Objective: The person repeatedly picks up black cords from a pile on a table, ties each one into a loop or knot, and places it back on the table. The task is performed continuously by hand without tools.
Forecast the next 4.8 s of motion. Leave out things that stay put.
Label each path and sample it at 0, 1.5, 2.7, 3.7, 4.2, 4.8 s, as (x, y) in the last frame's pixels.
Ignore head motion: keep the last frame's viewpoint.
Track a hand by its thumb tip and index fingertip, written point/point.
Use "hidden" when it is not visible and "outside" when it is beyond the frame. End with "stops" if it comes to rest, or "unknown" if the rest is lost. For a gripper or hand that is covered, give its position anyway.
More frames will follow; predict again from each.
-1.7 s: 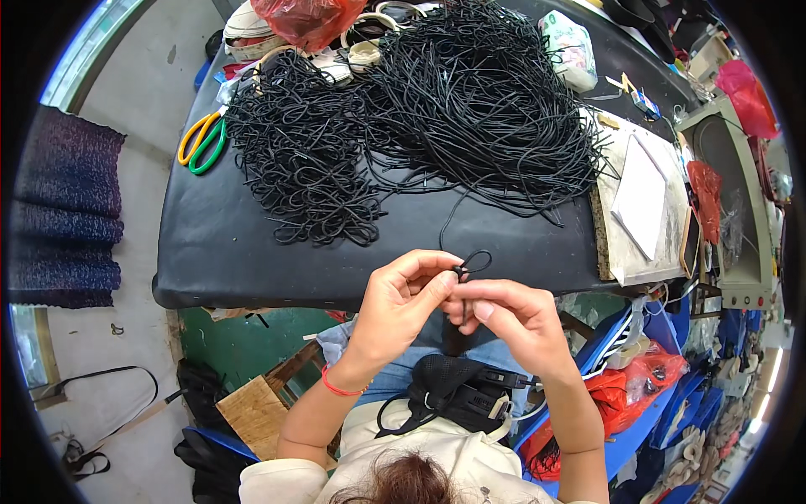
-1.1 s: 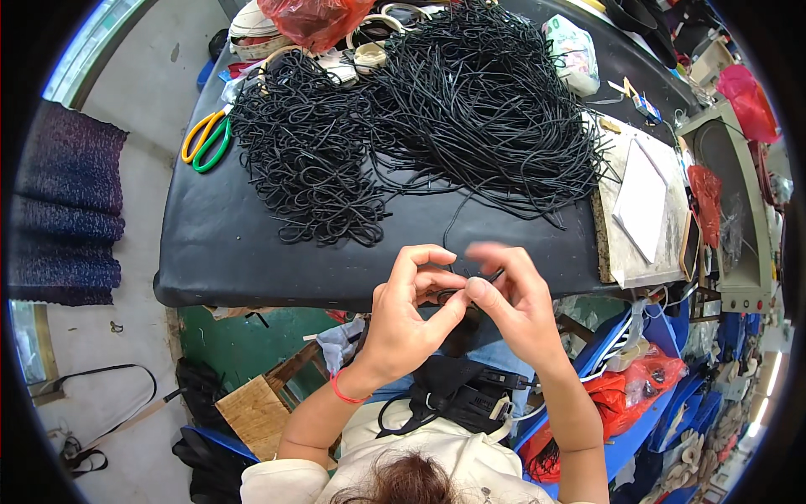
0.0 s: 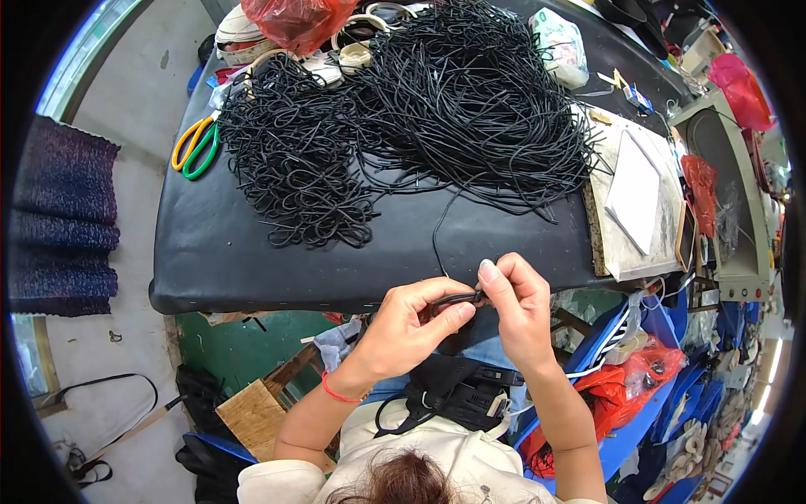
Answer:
black cord: (471, 297) (477, 295) (475, 273) (468, 274) hidden hidden
left hand: (470, 311)/(472, 305) (475, 307)/(476, 294) (429, 251)/(467, 267) (396, 243)/(465, 269) (307, 165)/(296, 141) (450, 281)/(458, 264)
right hand: (485, 264)/(487, 289) (484, 277)/(484, 278) (528, 245)/(482, 264) (517, 250)/(476, 261) (481, 201)/(482, 191) (523, 260)/(531, 243)

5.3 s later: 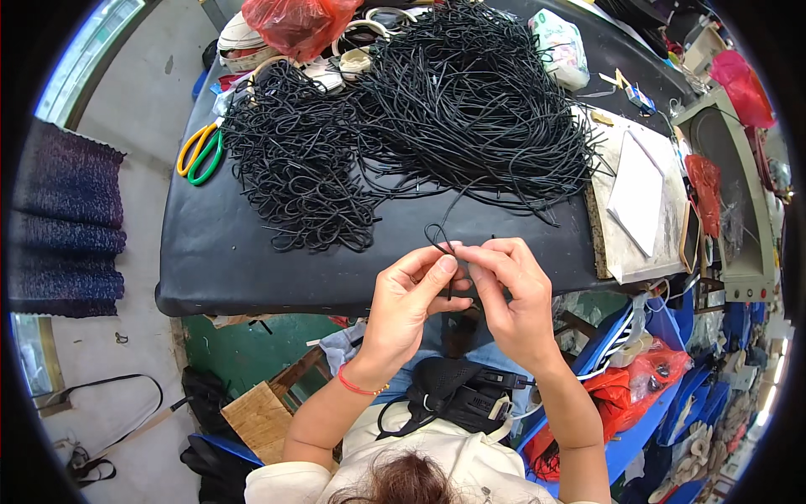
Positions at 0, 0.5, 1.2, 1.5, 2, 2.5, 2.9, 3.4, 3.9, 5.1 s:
black cord: (446, 249) (459, 261) (468, 267) (467, 269) (465, 276) (469, 289) (452, 305) (482, 326) (475, 312) (485, 293)
left hand: (445, 259)/(461, 255) (448, 264)/(463, 267) (455, 284)/(466, 259) (452, 281)/(461, 266) (460, 291)/(443, 264) (461, 301)/(447, 268) (461, 313)/(452, 290) (475, 335)/(473, 320) (472, 325)/(464, 318) (476, 304)/(477, 298)
right hand: (475, 267)/(470, 250) (484, 279)/(485, 263) (485, 285)/(479, 274) (471, 312)/(458, 294) (468, 281)/(478, 267) (465, 300)/(475, 259) (464, 299)/(460, 293) (475, 284)/(477, 289) (479, 294)/(484, 315) (496, 295)/(490, 298)

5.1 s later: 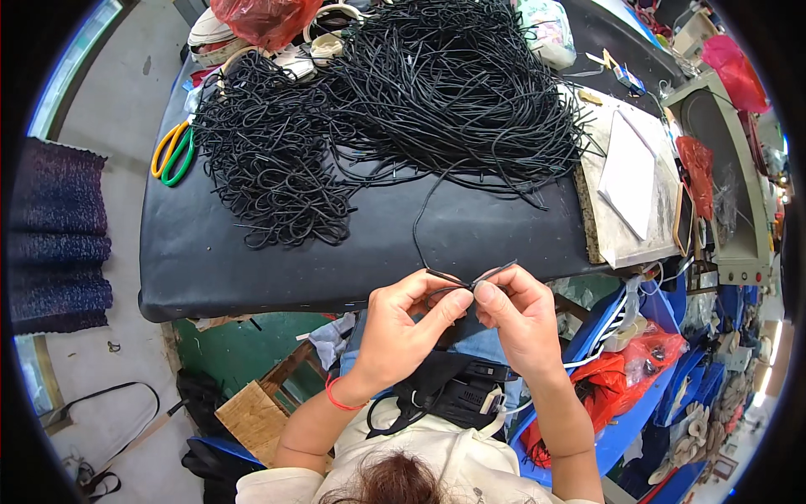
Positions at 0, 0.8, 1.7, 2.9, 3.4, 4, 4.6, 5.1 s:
black cord: (421, 212) (421, 212) (421, 212) (360, 229) (412, 247) (447, 254) (441, 250) (441, 283)
left hand: (461, 296)/(462, 290) (459, 305)/(459, 296) (258, 175)/(246, 168) (357, 232)/(373, 225) (404, 251)/(421, 247) (429, 275)/(440, 241) (428, 265)/(429, 247) (444, 292)/(433, 243)
right hand: (482, 286)/(476, 289) (481, 263)/(482, 287) (456, 212)/(448, 195) (402, 246)/(383, 227) (441, 258)/(433, 241) (468, 243)/(467, 233) (449, 270)/(447, 266) (446, 272)/(453, 258)

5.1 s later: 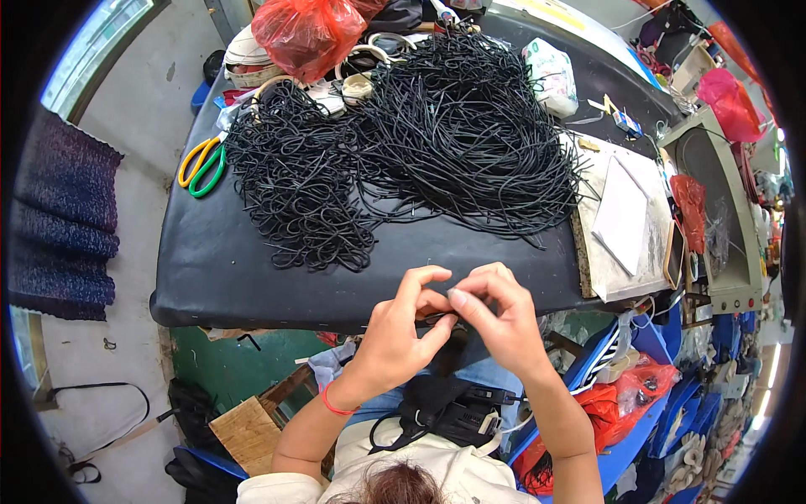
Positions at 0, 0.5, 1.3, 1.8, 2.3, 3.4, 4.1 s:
black cord: (451, 309) (470, 308) (467, 325) (466, 306) (461, 302) (470, 314) (463, 295)
left hand: (452, 318)/(445, 275) (462, 323)/(460, 302) (463, 336)/(468, 327) (458, 311)/(462, 307) (457, 301)/(459, 308) (471, 319)/(481, 321) (463, 300)/(468, 297)
right hand: (455, 301)/(461, 288) (477, 278)/(473, 281) (479, 296)/(486, 315) (478, 300)/(475, 301) (472, 312)/(467, 304) (488, 278)/(474, 301) (483, 293)/(478, 302)

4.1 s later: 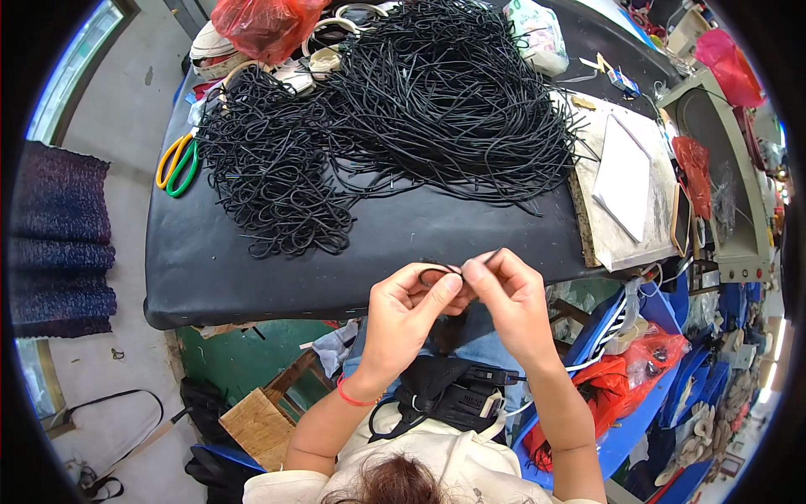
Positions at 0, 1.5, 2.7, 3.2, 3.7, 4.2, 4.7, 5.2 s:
black cord: hidden (456, 249) (410, 258) (420, 216) (414, 250) (434, 282) (400, 252) (440, 262)
left hand: (451, 277)/(458, 274) (419, 289)/(431, 289) (414, 269)/(428, 258) (410, 271)/(421, 266) (411, 273)/(427, 260) (433, 295)/(442, 281) (408, 265)/(419, 255) (432, 279)/(444, 277)
right hand: (474, 269)/(469, 278) (523, 205)/(528, 199) (463, 303)/(432, 266) (462, 271)/(456, 237) (446, 292)/(440, 278) (448, 308)/(443, 295) (449, 300)/(446, 283) (453, 283)/(451, 268)

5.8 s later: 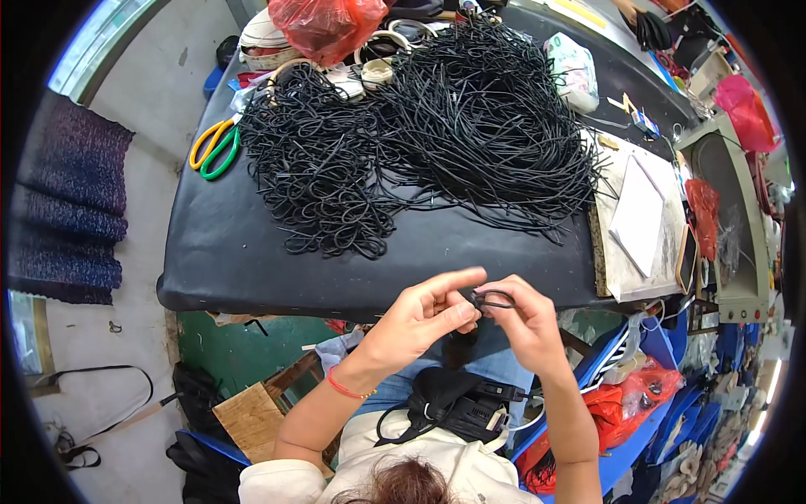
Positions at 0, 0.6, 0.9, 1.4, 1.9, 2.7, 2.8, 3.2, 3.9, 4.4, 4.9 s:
black cord: (484, 299) (475, 291) (478, 286) (480, 317) (483, 313) (479, 323) (477, 322) (488, 324) (480, 286) (476, 289) (484, 316)
left hand: (466, 305)/(481, 287) (460, 305)/(466, 284) (465, 306)/(462, 287) (472, 326)/(470, 304) (476, 329)/(473, 313) (468, 326)/(472, 320) (473, 329)/(475, 322) (478, 341)/(482, 333) (472, 288)/(478, 281) (470, 287)/(484, 287) (482, 316)/(490, 321)
right hand: (488, 303)/(480, 295) (478, 314)/(477, 307) (472, 305)/(484, 304) (486, 300)/(481, 302) (526, 278)/(508, 292) (492, 298)/(495, 321) (489, 301)/(496, 322) (495, 291)/(502, 320) (539, 265)/(510, 279) (499, 283)/(487, 272) (493, 270)/(481, 293)

